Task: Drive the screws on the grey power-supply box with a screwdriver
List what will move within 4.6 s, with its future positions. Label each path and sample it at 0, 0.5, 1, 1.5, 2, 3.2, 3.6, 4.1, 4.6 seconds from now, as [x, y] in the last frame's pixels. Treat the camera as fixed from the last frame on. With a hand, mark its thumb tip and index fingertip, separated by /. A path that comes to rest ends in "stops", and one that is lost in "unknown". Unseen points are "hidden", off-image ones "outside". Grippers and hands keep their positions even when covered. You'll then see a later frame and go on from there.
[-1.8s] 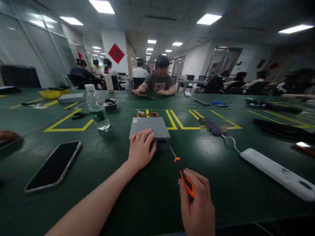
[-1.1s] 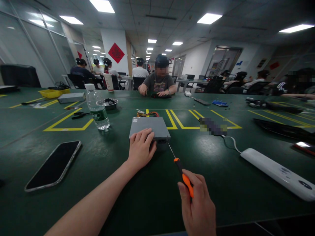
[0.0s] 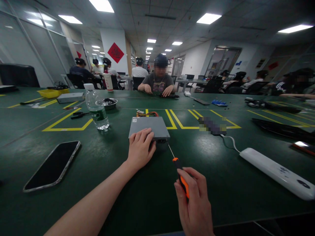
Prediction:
orange and black screwdriver: [179, 170] [180, 170] [180, 170] [180, 170] [180, 171] [180, 170] [176, 172] [179, 170] [172, 172]

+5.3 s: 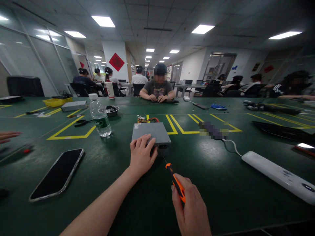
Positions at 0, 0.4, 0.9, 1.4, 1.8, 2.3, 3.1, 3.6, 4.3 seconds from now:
orange and black screwdriver: [173, 176] [169, 176] [168, 178] [169, 174] [166, 178] [168, 173] [169, 176] [172, 174] [168, 177]
right hand: [175, 190]/[174, 177] [172, 192]/[168, 178] [168, 190]/[167, 177] [172, 189]/[171, 176] [166, 196]/[165, 178] [169, 188]/[166, 175] [171, 187]/[170, 175] [174, 185]/[172, 175] [171, 193]/[167, 177]

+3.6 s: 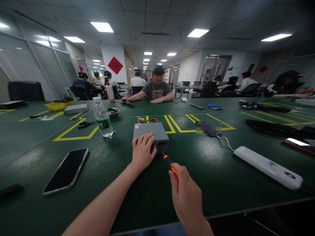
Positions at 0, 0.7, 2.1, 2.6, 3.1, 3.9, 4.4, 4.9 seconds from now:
orange and black screwdriver: [169, 165] [166, 167] [166, 167] [166, 167] [167, 169] [180, 169] [182, 167] [178, 168]
right hand: [171, 173]/[170, 166] [169, 180]/[165, 167] [167, 182]/[162, 169] [168, 180]/[165, 167] [167, 179]/[169, 169] [184, 177]/[181, 172] [186, 176]/[184, 170] [182, 179]/[179, 169]

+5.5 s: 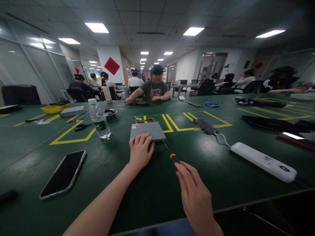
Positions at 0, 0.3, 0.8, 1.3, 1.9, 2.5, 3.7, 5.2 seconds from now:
orange and black screwdriver: [176, 163] [174, 164] [176, 163] [175, 165] [178, 161] [176, 163] [176, 164] [165, 162]
right hand: [180, 174]/[176, 163] [177, 177]/[174, 163] [179, 175]/[176, 162] [178, 174]/[175, 164] [181, 170]/[181, 163] [179, 174]/[178, 162] [178, 173]/[179, 165] [166, 174]/[165, 165]

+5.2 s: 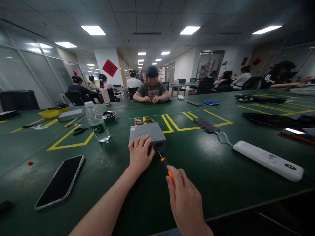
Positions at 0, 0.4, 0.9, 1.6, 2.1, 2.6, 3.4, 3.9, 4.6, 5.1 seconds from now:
orange and black screwdriver: [166, 166] [165, 168] [163, 169] [167, 168] [166, 167] [166, 166] [163, 172] stops
right hand: [168, 179]/[167, 169] [167, 180]/[165, 168] [166, 179]/[164, 167] [168, 176]/[166, 168] [164, 173]/[167, 168] [168, 177]/[165, 165] [172, 202]/[163, 188] [172, 201]/[162, 188] [168, 202]/[164, 189] [169, 202]/[164, 189]

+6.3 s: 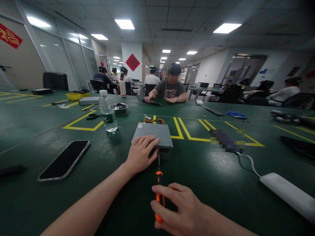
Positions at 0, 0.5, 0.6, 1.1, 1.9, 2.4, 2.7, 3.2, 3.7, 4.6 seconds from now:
orange and black screwdriver: [159, 184] [167, 189] [171, 189] [178, 183] [176, 183] [177, 183] [174, 184] [172, 184] [174, 184] [177, 183]
right hand: [159, 225]/[155, 205] [171, 233]/[168, 212] [178, 231]/[174, 212] [184, 217]/[181, 204] [179, 225]/[175, 201] [180, 234]/[176, 202] [175, 230]/[167, 199] [172, 230]/[164, 202] [176, 227]/[165, 203] [181, 233]/[172, 195]

